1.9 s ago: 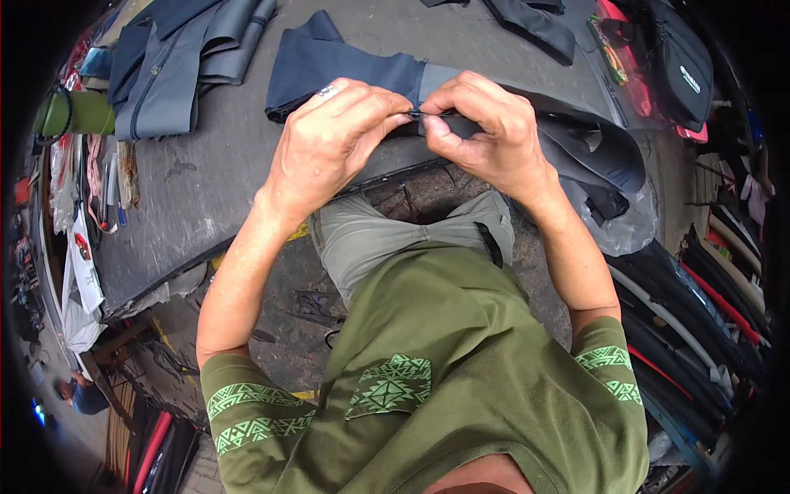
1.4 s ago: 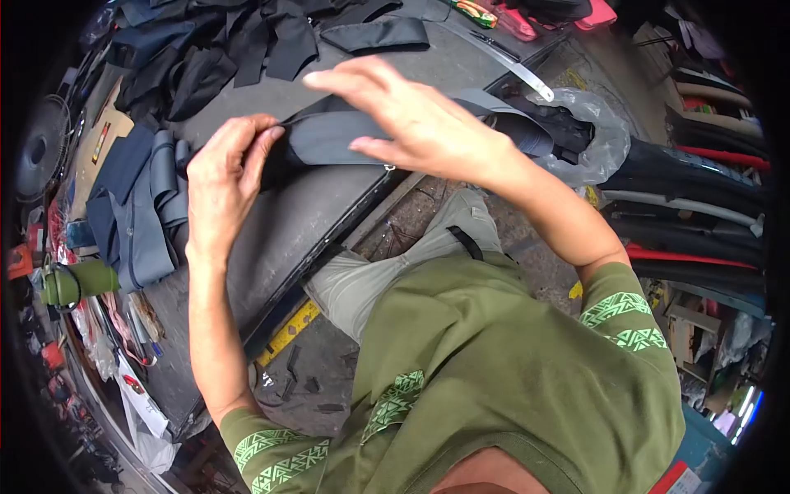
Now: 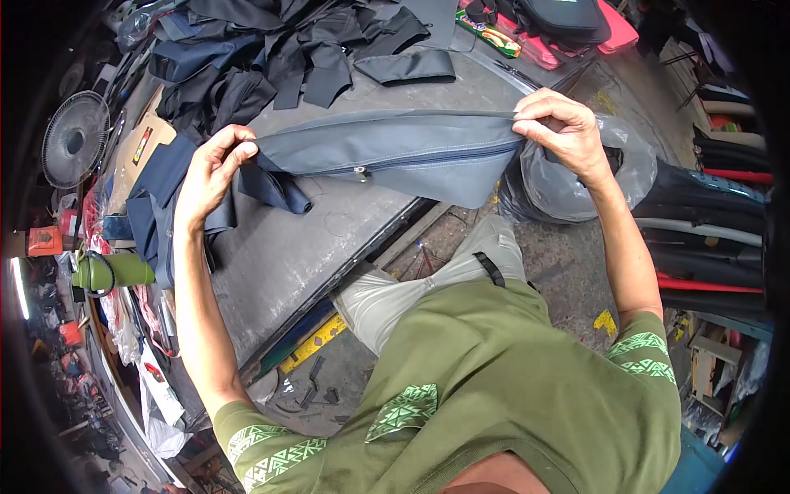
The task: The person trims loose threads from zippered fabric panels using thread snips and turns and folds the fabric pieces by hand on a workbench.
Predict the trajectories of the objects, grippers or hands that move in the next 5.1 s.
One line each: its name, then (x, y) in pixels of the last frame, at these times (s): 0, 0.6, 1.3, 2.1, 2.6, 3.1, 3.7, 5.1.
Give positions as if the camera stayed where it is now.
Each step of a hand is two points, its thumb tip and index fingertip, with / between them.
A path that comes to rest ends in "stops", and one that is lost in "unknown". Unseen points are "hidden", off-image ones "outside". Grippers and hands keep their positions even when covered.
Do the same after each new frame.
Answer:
navy and grey zippered fabric panel: (377, 154) (380, 154) (383, 157) (378, 145) (356, 140) (350, 145) (349, 148) (356, 144)
black thread snips: (513, 73) (513, 73) (513, 73) (513, 73) (513, 73) (513, 73) (510, 81) (473, 150)
left hand: (254, 148)/(253, 147) (254, 149)/(252, 148) (254, 150)/(252, 150) (346, 76)/(342, 39) (473, 136)/(470, 122) (465, 141)/(458, 137) (462, 149)/(454, 145) (462, 156)/(452, 152)
right hand: (519, 131)/(518, 120) (521, 129)/(520, 111) (531, 129)/(524, 113) (484, 113)/(510, 112) (485, 127)/(503, 121) (525, 76)/(523, 65) (526, 78)/(521, 69) (487, 159)/(488, 172)

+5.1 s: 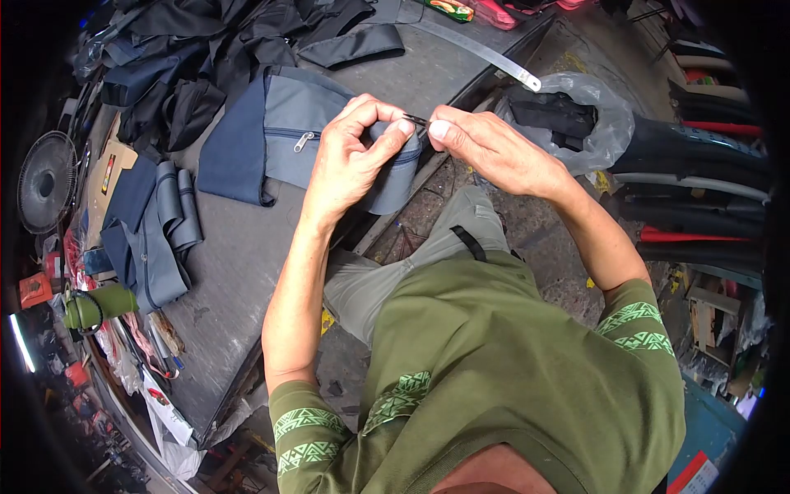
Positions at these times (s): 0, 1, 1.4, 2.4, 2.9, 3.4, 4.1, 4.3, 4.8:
navy and grey zippered fabric panel: (296, 136) (279, 146) (280, 144) (214, 128) (256, 141) (267, 189) (291, 207) (272, 177) (271, 144)
black thread snips: (420, 121) (486, 54) (499, 43) stops
left hand: (412, 129)/(401, 126) (402, 145)/(400, 139) (407, 155)/(410, 133) (156, 87)/(157, 51) (220, 135)/(216, 118) (245, 225)/(229, 216) (264, 268)/(257, 248) (240, 241)/(230, 227) (212, 143)/(204, 151)
right hand: (438, 128)/(444, 142) (450, 24)/(455, 12) (348, 108)/(351, 108) (327, 126)/(318, 98) (410, 82)/(410, 66) (337, 68)/(319, 60) (326, 87)/(333, 62) (365, 35)/(362, 6) (454, 88)/(456, 85)

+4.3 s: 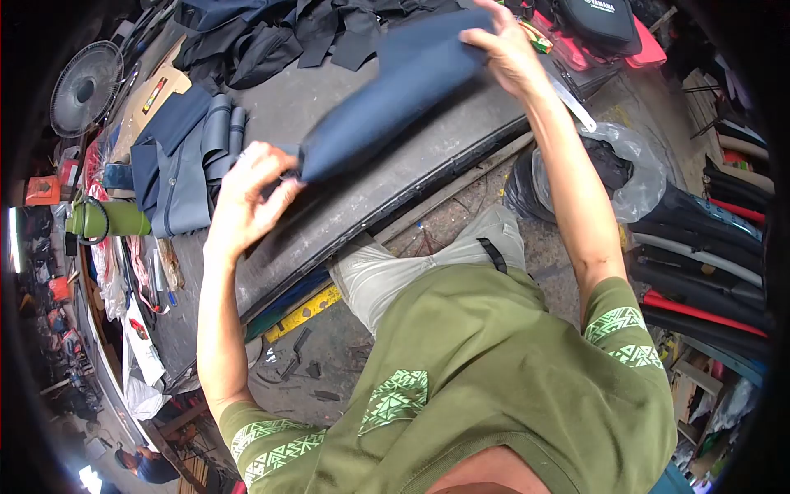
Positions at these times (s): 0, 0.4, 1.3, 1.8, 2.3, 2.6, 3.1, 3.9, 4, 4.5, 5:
navy and grey zippered fabric panel: (346, 133) (349, 105) (327, 134) (320, 148) (324, 159) (321, 156) (324, 162) (329, 165) (332, 164) (314, 130) (305, 102)
left hand: (298, 183)/(292, 166) (299, 82)/(282, 88) (304, 103)/(296, 95) (307, 114)/(296, 100) (316, 153)/(304, 144) (327, 178)/(316, 173) (319, 165)/(307, 156) (322, 161)/(310, 154) (322, 160)/(310, 154) (290, 115)/(278, 109) (244, 103)/(237, 106)
right hand: (463, 37)/(465, 11) (523, 108)/(525, 107) (314, 96)/(305, 66) (317, 111)/(318, 89) (339, 137)/(333, 125) (356, 156)/(342, 148) (341, 155)/(335, 139) (339, 154)/(340, 138) (338, 153)/(340, 137) (394, 83)/(404, 59) (498, 59)/(507, 46)

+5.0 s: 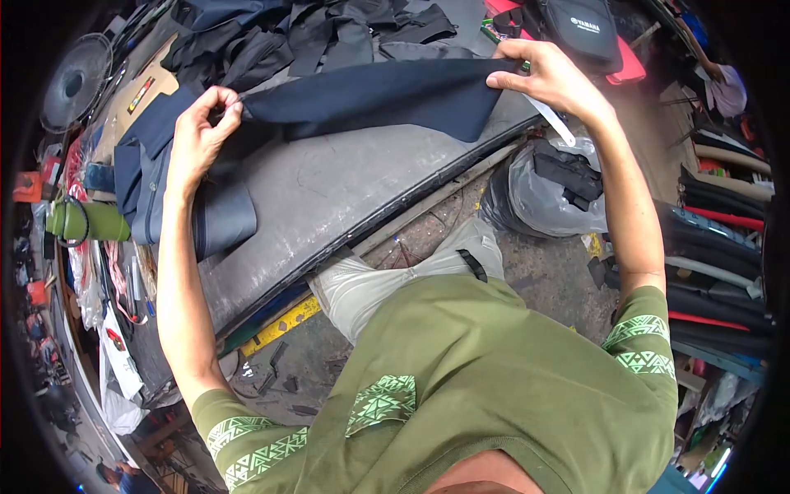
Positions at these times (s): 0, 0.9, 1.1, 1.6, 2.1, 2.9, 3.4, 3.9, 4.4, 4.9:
navy and grey zippered fabric panel: (302, 109) (298, 106) (291, 88) (312, 93) (329, 106) (327, 122) stops
black thread snips: (550, 98) (550, 98) (550, 98) (550, 98) (550, 98) (549, 83) (472, 115) (458, 115) (455, 117) (540, 77)
left hand: (238, 106)/(231, 108) (231, 105)/(226, 109) (211, 82)/(207, 80) (425, 105)/(430, 75) (449, 107)/(449, 97) (445, 116)/(444, 110) (446, 117)/(443, 113) (444, 120)/(441, 114) (441, 121)/(438, 117) (444, 118)/(443, 112)
right hand: (490, 77)/(499, 65) (504, 80)/(504, 75) (462, 80)/(460, 80) (439, 94)/(435, 92) (460, 106)/(458, 102) (549, 100)/(553, 79) (488, 129)/(477, 138) (474, 124)/(466, 136) (470, 126)/(467, 139) (532, 80)/(542, 65)

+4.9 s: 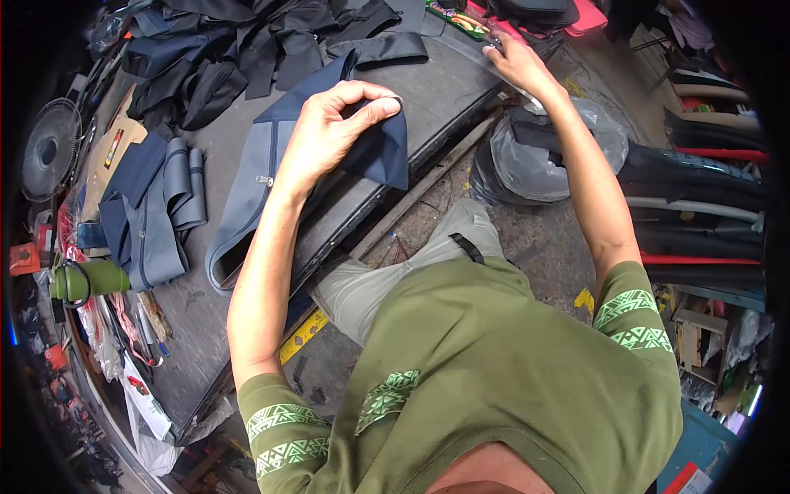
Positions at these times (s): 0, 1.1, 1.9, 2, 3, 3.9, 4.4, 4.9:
navy and grey zippered fabric panel: (278, 133) (319, 113) (290, 153) (288, 158) (286, 166) (281, 176) (281, 186) (281, 189)
left hand: (391, 107)/(391, 100) (229, 233)/(247, 180) (218, 248)/(201, 211) (227, 235)/(206, 202) (265, 140)/(257, 132) (252, 135)/(247, 126) (255, 152)/(245, 144) (261, 160)/(248, 152)
right hand: (485, 48)/(493, 31) (440, 65)/(426, 60) (432, 85)/(424, 67) (431, 86)/(424, 61) (356, 110)/(349, 87) (275, 132)/(266, 111) (274, 146)/(270, 132) (275, 153)/(269, 140)

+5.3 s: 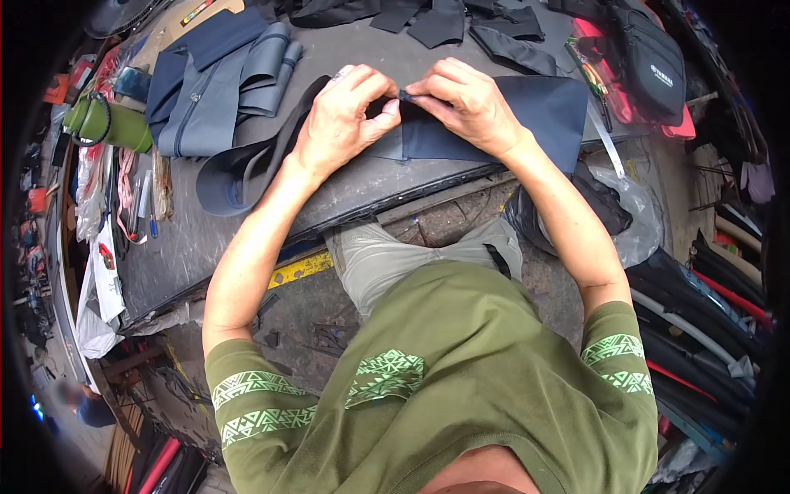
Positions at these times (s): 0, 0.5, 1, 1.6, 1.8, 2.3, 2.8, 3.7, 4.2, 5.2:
navy and grey zippered fabric panel: (397, 133) (395, 132) (401, 130) (402, 129) (404, 122) (424, 115) (431, 113) (438, 91) stops
left hand: (396, 105)/(389, 93) (396, 100)/(386, 86) (396, 96)/(384, 84) (393, 92)/(384, 82) (382, 84)/(374, 76) (365, 76)/(355, 73) (368, 66)/(362, 66) (579, 101)/(585, 76) (580, 118)/(576, 111) (554, 121)/(549, 119)
right hand: (418, 100)/(421, 91) (412, 98)/(416, 86) (408, 97)/(417, 83) (423, 101)/(431, 79) (488, 98)/(493, 78) (588, 106)/(594, 103) (608, 102)/(602, 100) (592, 107)/(584, 105) (585, 119)/(579, 116) (603, 117)/(599, 103)

